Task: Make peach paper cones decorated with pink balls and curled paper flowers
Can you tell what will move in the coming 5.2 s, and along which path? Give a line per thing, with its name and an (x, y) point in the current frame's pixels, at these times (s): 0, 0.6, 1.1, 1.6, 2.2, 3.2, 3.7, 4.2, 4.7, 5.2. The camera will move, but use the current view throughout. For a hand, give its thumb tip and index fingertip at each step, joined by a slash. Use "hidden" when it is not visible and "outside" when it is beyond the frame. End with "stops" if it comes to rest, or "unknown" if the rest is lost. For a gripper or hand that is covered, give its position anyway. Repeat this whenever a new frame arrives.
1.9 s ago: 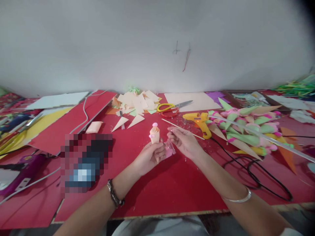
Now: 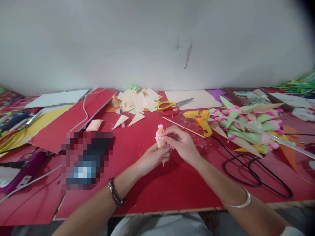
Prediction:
peach paper cone with pink balls: (160, 138) (153, 134) (153, 134) (159, 135) (158, 136) (158, 135) (157, 136) (156, 136) (158, 135) (161, 136)
small clear bag of pink beads: (171, 149) (165, 149) (163, 150) (164, 152) (168, 152) stops
left hand: (173, 146)/(167, 150) (163, 139)/(159, 144) (162, 140)/(157, 146) (165, 143)/(162, 149) (164, 143)/(162, 148) (164, 141)/(161, 147) (165, 140)/(164, 144) (165, 138)/(161, 146) (164, 138)/(165, 146) (168, 141)/(169, 149)
right hand: (164, 138)/(164, 137) (171, 143)/(169, 144) (167, 146)/(163, 146) (167, 151)/(164, 151) (174, 128)/(170, 129) (180, 122)/(178, 126) (175, 128)/(174, 128) (174, 128)/(172, 125) (172, 129)/(171, 128) (166, 136)/(166, 135)

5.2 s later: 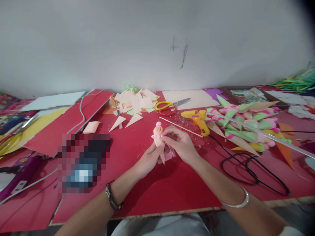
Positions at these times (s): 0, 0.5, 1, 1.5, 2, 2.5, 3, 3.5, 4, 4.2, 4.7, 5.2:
peach paper cone with pink balls: (158, 137) (159, 136) (151, 134) (151, 134) (152, 134) (154, 134) (151, 134) (151, 134) (148, 133) (148, 134) (148, 134) (151, 135)
left hand: (164, 142)/(166, 149) (165, 143)/(166, 150) (158, 138)/(158, 146) (158, 138)/(158, 144) (158, 139)/(159, 146) (160, 139)/(159, 145) (157, 138)/(158, 146) (161, 139)/(160, 144) (161, 139)/(159, 145) (161, 140)/(162, 147) stops
right hand: (163, 137)/(163, 136) (164, 135)/(165, 133) (171, 148)/(169, 147) (169, 153)/(164, 152) (168, 155)/(165, 155) (168, 149)/(166, 150) (171, 130)/(168, 127) (161, 143)/(159, 145) (165, 137)/(164, 138) (176, 126)/(172, 125) (169, 131)/(170, 135) (170, 130)/(168, 132)

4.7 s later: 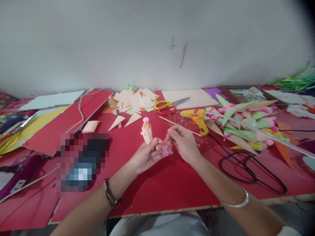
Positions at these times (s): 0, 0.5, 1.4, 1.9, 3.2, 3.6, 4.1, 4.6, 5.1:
peach paper cone with pink balls: (147, 133) (149, 134) (156, 138) (156, 139) (148, 132) (148, 133) (149, 133) (153, 138) (153, 140)
left hand: (158, 138)/(160, 143) (160, 139)/(161, 145) (166, 145)/(167, 153) (168, 146)/(168, 154) (158, 135)/(159, 140) (157, 135)/(158, 142) (158, 138)/(157, 146) (145, 133)/(156, 149) (148, 135)/(155, 153)
right hand: (168, 130)/(168, 134) (169, 129)/(166, 131) (161, 139)/(161, 139) (161, 139)/(161, 138) (172, 127)/(170, 129) (171, 126)/(170, 126) (170, 128)/(169, 128) (166, 133)/(165, 130) (159, 141)/(158, 140)

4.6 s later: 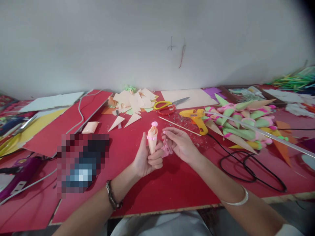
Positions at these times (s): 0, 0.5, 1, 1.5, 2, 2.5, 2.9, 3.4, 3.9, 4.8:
left hand: (145, 133)/(156, 149) (148, 135)/(155, 153) (148, 135)/(155, 155) (147, 134)/(154, 157) (166, 153)/(161, 150) (158, 140)/(151, 149) (160, 142)/(152, 150) (159, 142)/(152, 149) (159, 142)/(151, 147) (165, 147)/(156, 152)
right hand: (165, 133)/(164, 131) (158, 141)/(158, 140) (158, 140)/(160, 136) (157, 142)/(155, 136) (160, 141)/(161, 137) (169, 146)/(167, 149) (166, 148)/(160, 147) (169, 130)/(166, 133) (168, 133)/(168, 132) (174, 126)/(171, 125)

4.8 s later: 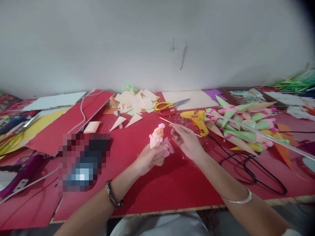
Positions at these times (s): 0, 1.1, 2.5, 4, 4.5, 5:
peach paper cone with pink balls: (157, 138) (166, 146) (160, 139) (149, 132) (149, 132) (154, 133)
small clear bag of pink beads: (167, 149) (167, 149) (167, 149) (167, 149) (163, 152) (163, 154)
left hand: (166, 148)/(157, 153) (172, 154)/(168, 156) (165, 141)/(169, 156) (154, 133)/(157, 144) (155, 134)/(158, 144) (158, 138)/(158, 151)
right hand: (175, 127)/(172, 125) (175, 127)/(174, 125) (166, 138)/(165, 137) (172, 143)/(170, 143) (168, 152)/(163, 151) (171, 150)/(163, 153)

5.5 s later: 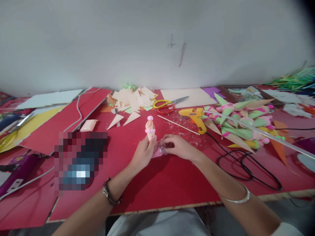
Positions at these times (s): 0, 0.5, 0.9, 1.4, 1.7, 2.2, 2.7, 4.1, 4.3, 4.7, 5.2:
peach paper cone with pink balls: (151, 130) (152, 131) (150, 130) (149, 130) (149, 130) (151, 132) (153, 133) (157, 136) (148, 131) (141, 130) (143, 130)
left hand: (155, 136)/(153, 150) (156, 136)/(154, 151) (154, 134)/(154, 149) (155, 133)/(161, 142) (156, 134)/(163, 139) (158, 136)/(165, 142) (160, 137)/(166, 145) (166, 144)/(167, 155) (157, 136)/(162, 143) (150, 132)/(155, 138) (152, 132)/(156, 138)
right hand: (163, 151)/(157, 149) (165, 145)/(164, 147) (168, 131)/(164, 132) (168, 131)/(165, 135) (167, 132)/(165, 130) (170, 128)/(167, 130) (169, 130)/(169, 130) (164, 135)/(162, 127) (168, 133)/(167, 133) (164, 148)/(159, 148) (161, 150)/(159, 151)

